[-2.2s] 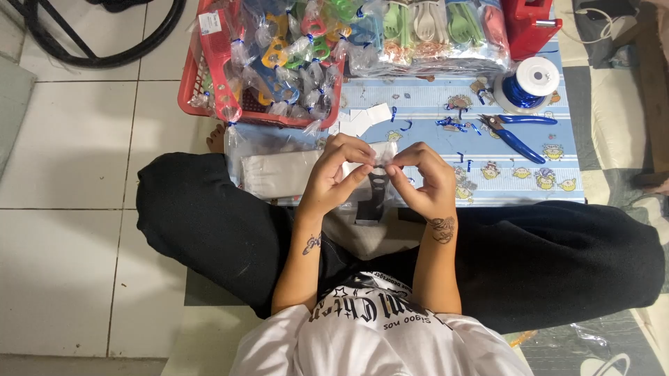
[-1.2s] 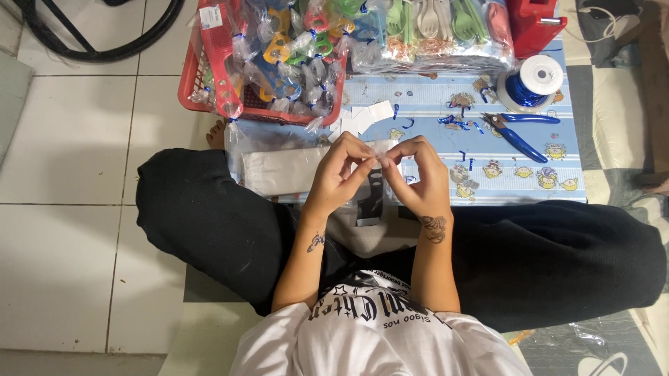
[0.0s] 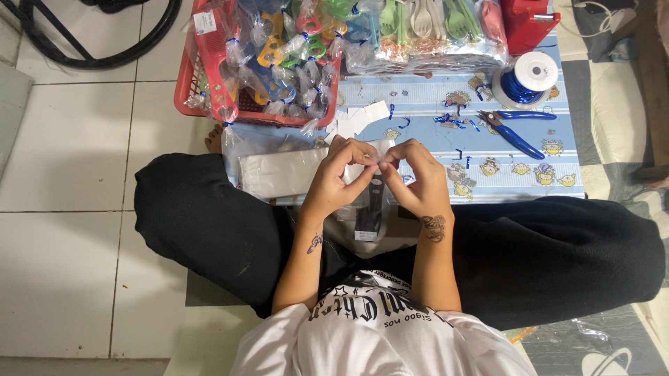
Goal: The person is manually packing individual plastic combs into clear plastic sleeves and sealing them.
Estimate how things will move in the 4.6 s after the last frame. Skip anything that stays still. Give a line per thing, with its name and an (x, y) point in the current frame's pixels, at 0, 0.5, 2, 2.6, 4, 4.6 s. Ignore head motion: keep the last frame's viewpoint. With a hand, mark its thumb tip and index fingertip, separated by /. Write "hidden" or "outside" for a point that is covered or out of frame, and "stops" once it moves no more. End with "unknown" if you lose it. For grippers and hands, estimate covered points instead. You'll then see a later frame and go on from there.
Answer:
black comb in clear plastic sleeve: (370, 205) (361, 207) (378, 203) (386, 204) (363, 209) (375, 207)
left hand: (376, 166)/(371, 168) (372, 176)/(367, 180) (374, 178)/(365, 178) (377, 171)/(369, 171) (380, 180)/(380, 183) (380, 177)/(376, 178)
right hand: (382, 162)/(386, 165) (383, 178)/(388, 167) (381, 175)/(381, 176) (385, 172)/(385, 170) (386, 184)/(389, 182) (388, 170)/(392, 173)

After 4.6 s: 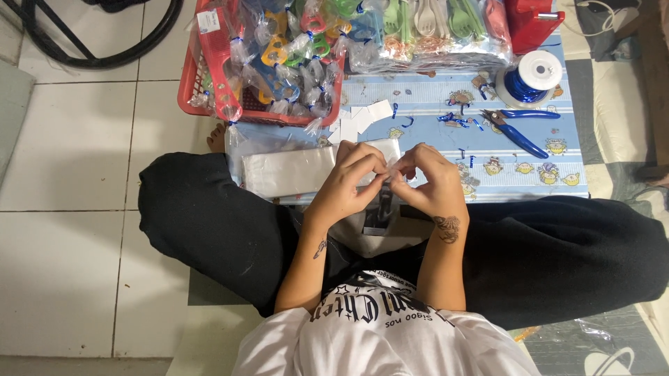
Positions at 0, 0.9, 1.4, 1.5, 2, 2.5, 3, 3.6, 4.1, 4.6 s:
left hand: (385, 176)/(380, 178) (377, 168)/(377, 172) (375, 170)/(376, 174) (374, 170)/(374, 176) (375, 168)/(376, 174) (380, 169)/(383, 170) (394, 187)/(396, 191) (392, 187)/(395, 189) (387, 177)/(395, 185) (385, 177)/(393, 184)
right hand: (392, 169)/(396, 172) (386, 172)/(386, 169) (383, 172)/(385, 167) (384, 172)/(386, 168) (387, 173)/(390, 170) (384, 172)/(386, 169) (442, 174)/(447, 165) (418, 124)/(422, 104) (451, 92)/(425, 91) (472, 98)/(430, 88)

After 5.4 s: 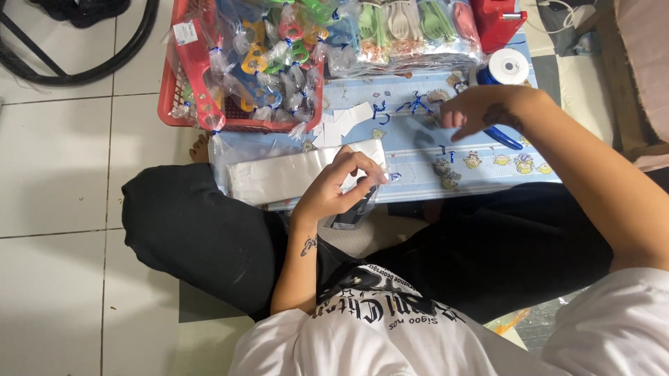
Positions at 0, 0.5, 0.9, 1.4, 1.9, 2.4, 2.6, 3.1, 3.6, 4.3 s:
black comb in clear plastic sleeve: (359, 206) (362, 204) (363, 204) (361, 196) (363, 202) (371, 207) (374, 202) (377, 197) (371, 209) (364, 199)
blue metallic twist tie: hidden hidden (428, 110) (411, 141) (387, 184) (389, 180) (389, 178) (392, 168) (388, 174) hidden
left hand: (376, 181)/(378, 182) (376, 184)/(378, 185) (379, 184)/(382, 183) (360, 174)/(362, 172) (370, 177)/(365, 173) (378, 178)/(370, 179) (381, 179)/(374, 178) (386, 180)/(383, 173) (382, 175)/(385, 176) (355, 168)/(355, 165)
right hand: (454, 138)/(444, 127) (446, 124)/(434, 116) (432, 108)/(432, 103) (432, 148)/(420, 150) (404, 194)/(399, 194) (408, 180)/(402, 179) (406, 176)/(406, 174) (402, 168)/(406, 169) (402, 174)/(402, 175) (401, 166)/(399, 147)

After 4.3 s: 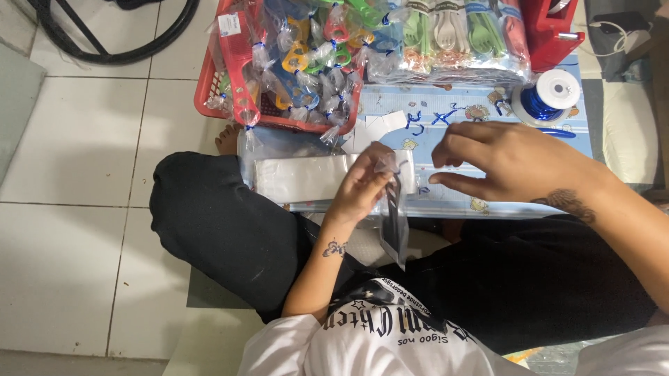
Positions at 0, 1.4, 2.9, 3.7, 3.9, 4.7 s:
black comb in clear plastic sleeve: (393, 211) (407, 214) (403, 212) (400, 219) stops
left hand: (388, 177)/(388, 175) (402, 197)/(397, 189) (404, 193)/(412, 188) (404, 203)/(411, 201) (402, 204)/(411, 199) (402, 202)/(408, 206)
right hand: (440, 182)/(440, 162) (425, 201)/(431, 194) (411, 196)/(417, 189) (403, 211)/(412, 203) (402, 209)/(409, 202) (401, 206)/(398, 202)

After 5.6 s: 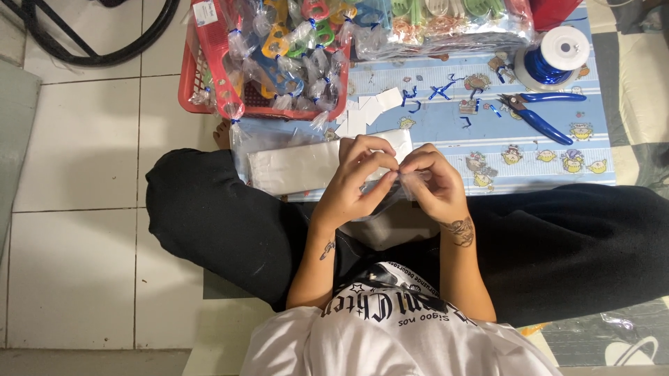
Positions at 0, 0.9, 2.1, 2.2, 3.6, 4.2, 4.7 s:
black comb in clear plastic sleeve: (393, 192) (388, 201) (383, 216) (379, 219) (381, 238) (388, 236) (393, 232)
left hand: (394, 175)/(397, 175) (397, 181)/(400, 180) (407, 206)/(403, 205) (409, 210)/(411, 203) (414, 205)/(422, 196) (420, 207)/(432, 199) (423, 211)/(426, 200)
right hand: (403, 176)/(403, 171) (400, 193)/(411, 184) (412, 206)/(429, 198) (417, 204)/(431, 196) (446, 213)/(437, 199) (448, 218)/(444, 202) (451, 222)/(440, 206)

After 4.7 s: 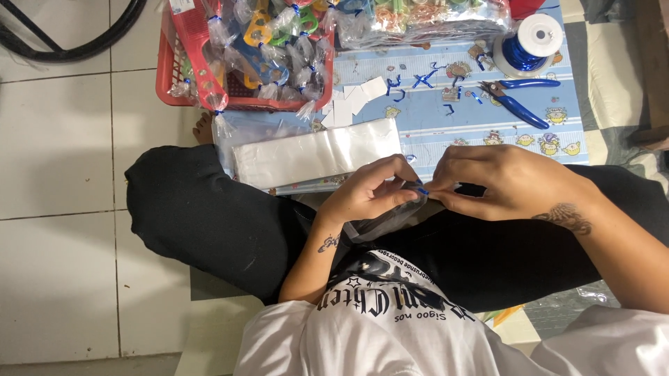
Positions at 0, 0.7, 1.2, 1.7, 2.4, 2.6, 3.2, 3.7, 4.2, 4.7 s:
black comb in clear plastic sleeve: (385, 218) (397, 203) (394, 203) (398, 201) (400, 210) (404, 205) (404, 207) (397, 208) (406, 204) (405, 199)
blue metallic twist tie: (421, 190) (419, 182) (415, 184) (416, 188) (420, 187) (418, 187) (418, 188) (416, 190) (415, 182) (410, 180)
left hand: (414, 196)/(416, 185) (418, 192)/(405, 193) (409, 190)/(413, 206) (404, 202)/(408, 182) (406, 193)/(424, 200) (410, 195)/(421, 194) (414, 201)/(418, 193) (414, 201)/(409, 202) (402, 186)/(411, 193) (411, 184)/(399, 197)
right hand: (442, 205)/(430, 190) (435, 193)/(437, 183) (424, 184)/(427, 183) (428, 207)/(435, 203) (421, 210)/(432, 205) (417, 204)/(432, 198) (420, 205)/(434, 202) (415, 199)/(437, 206) (410, 189)/(432, 188) (419, 186)/(423, 173)

